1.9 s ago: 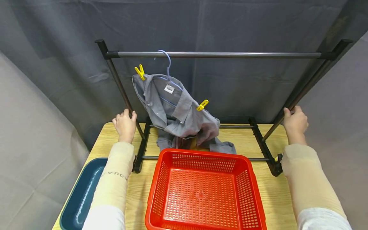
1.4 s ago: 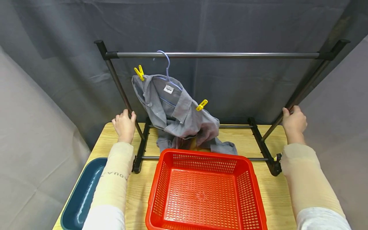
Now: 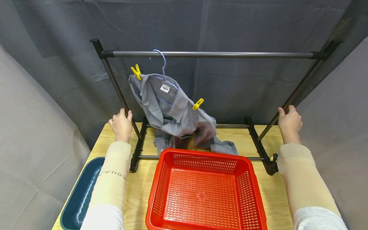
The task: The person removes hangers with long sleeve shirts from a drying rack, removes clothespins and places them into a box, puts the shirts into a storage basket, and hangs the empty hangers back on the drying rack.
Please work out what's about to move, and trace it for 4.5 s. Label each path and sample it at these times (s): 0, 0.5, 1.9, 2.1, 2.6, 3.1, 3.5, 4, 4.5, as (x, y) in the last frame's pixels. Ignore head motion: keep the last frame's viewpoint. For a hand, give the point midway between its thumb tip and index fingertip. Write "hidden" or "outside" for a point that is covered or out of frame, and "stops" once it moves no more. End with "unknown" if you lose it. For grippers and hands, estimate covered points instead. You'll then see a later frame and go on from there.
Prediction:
left hand: (135, 111) (135, 111) (134, 111) (134, 112) (155, 126) (168, 149) (169, 157) stops
right hand: (287, 107) (287, 108) (285, 109) (284, 112) (270, 132) (257, 163) (253, 171) (251, 166) (249, 161)

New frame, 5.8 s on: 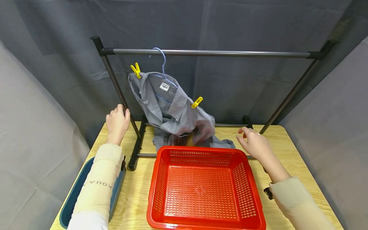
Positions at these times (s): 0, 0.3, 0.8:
left hand: (132, 110) (129, 101) (129, 98)
right hand: (241, 135) (229, 124) (212, 114)

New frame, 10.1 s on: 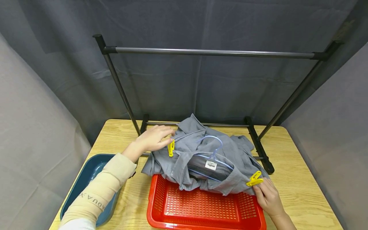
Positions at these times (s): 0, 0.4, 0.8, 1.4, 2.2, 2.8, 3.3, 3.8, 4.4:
yellow clothespin: (171, 148) (172, 148) (171, 149) (170, 150) (170, 152) (168, 149) (165, 148) (156, 140) (142, 140)
left hand: (179, 137) (178, 140) (177, 142) (172, 145) (174, 147) (171, 146) (167, 144) (157, 138) (148, 137)

